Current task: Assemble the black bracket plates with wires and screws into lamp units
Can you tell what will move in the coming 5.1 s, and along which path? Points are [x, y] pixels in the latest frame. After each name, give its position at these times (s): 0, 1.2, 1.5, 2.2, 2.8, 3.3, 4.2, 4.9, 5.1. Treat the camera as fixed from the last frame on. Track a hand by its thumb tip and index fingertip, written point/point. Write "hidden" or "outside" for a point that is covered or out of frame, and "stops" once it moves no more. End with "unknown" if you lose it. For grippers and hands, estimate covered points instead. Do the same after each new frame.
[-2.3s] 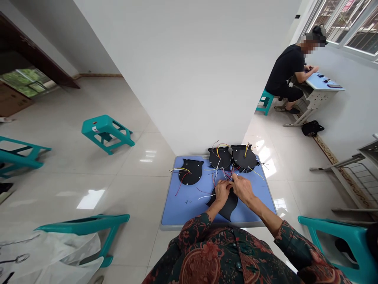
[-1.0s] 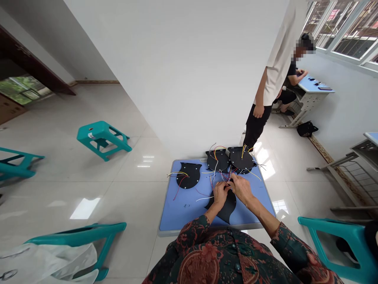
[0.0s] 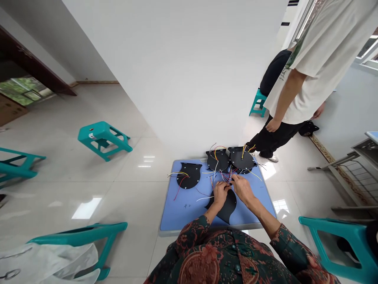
black-handled screwdriver: [231, 182] [234, 185] [229, 185] [222, 185] [225, 185] [227, 186] hidden [227, 184] [227, 186]
left hand: [228, 187]/[230, 187] [192, 194]/[193, 194] [179, 207]/[180, 208] [207, 207]/[206, 216] [206, 196]/[207, 194] [219, 190]/[222, 186] [224, 188]/[227, 190] stops
right hand: [233, 182]/[230, 183] [236, 186]/[233, 183] [230, 186]/[227, 183] [223, 186]/[219, 184] [225, 183]/[225, 185] [228, 185]/[227, 186] [228, 186]/[225, 189] [228, 186]/[228, 187] [229, 187]/[227, 187]

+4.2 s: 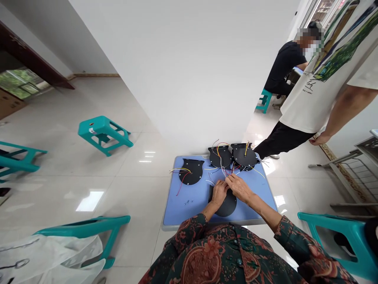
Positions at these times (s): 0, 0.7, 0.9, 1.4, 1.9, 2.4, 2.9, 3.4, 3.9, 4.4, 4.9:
black-handled screwdriver: hidden [231, 181] [230, 182] [230, 183] [230, 183] [231, 183] [231, 183] [231, 183] [232, 181] [232, 183] [244, 185]
right hand: [231, 183]/[228, 186] [232, 182]/[231, 183] [233, 184]/[231, 184] [235, 184]/[230, 185] [233, 184]/[230, 185] [232, 184]/[231, 183] [234, 183]/[231, 185] [229, 185]/[230, 184] [233, 183]/[231, 181] [234, 184]/[230, 183] [245, 181]/[247, 184]

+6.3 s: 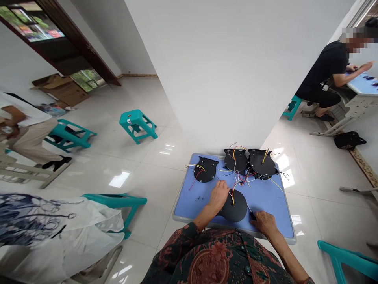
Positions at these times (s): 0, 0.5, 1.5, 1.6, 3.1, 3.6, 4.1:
black bracket plate unit with wires: [234, 205] [232, 204] [232, 206] [232, 206] [247, 190] [248, 199] [237, 201]
left hand: [228, 189]/[226, 187] [196, 196]/[196, 196] unknown
right hand: [253, 221]/[255, 220] [250, 209]/[252, 211] [242, 206]/[247, 209] [241, 206]/[247, 209] [258, 190]/[256, 183] [258, 201]/[257, 196] [246, 202]/[246, 200]

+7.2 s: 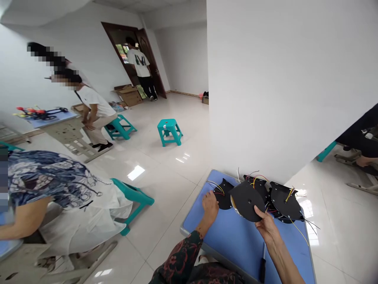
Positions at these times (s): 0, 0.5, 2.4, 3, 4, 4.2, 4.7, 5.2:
black-handled screwdriver: [263, 264] [263, 264] hidden hidden [264, 262] [262, 263] [264, 263] [276, 261]
black bracket plate unit with wires: [247, 201] [263, 219] [219, 181] [221, 177] [222, 177] stops
black bracket plate unit with wires: [224, 194] [226, 195] [243, 235] stops
left hand: [217, 202]/[213, 193] [219, 192]/[221, 193] [216, 185]/[211, 181] [216, 183]/[212, 175] [215, 185]/[210, 179] [215, 183]/[210, 180] [219, 182]/[215, 178] [220, 195]/[218, 190]
right hand: [255, 207]/[254, 203] [270, 226]/[268, 223] [217, 186]/[221, 190] [219, 185]/[215, 188] [261, 271]/[264, 269] [262, 269]/[264, 266] [262, 269]/[263, 265] [273, 264]/[270, 266]

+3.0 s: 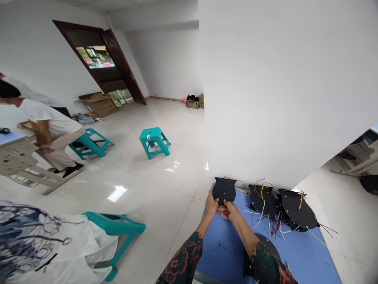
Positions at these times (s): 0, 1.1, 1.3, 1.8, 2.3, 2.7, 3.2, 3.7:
black-handled screwdriver: hidden outside outside outside [300, 281] [314, 280] outside outside
left hand: [219, 198]/[213, 189] [218, 200]/[211, 194] [218, 198]/[211, 195] [222, 196]/[217, 192] [227, 214]/[224, 208] outside/[286, 277] outside/[283, 280] outside/[282, 278]
right hand: [224, 200]/[219, 205] outside outside outside outside [309, 277]/[305, 273] [298, 282]/[295, 280] [300, 283]/[296, 282]

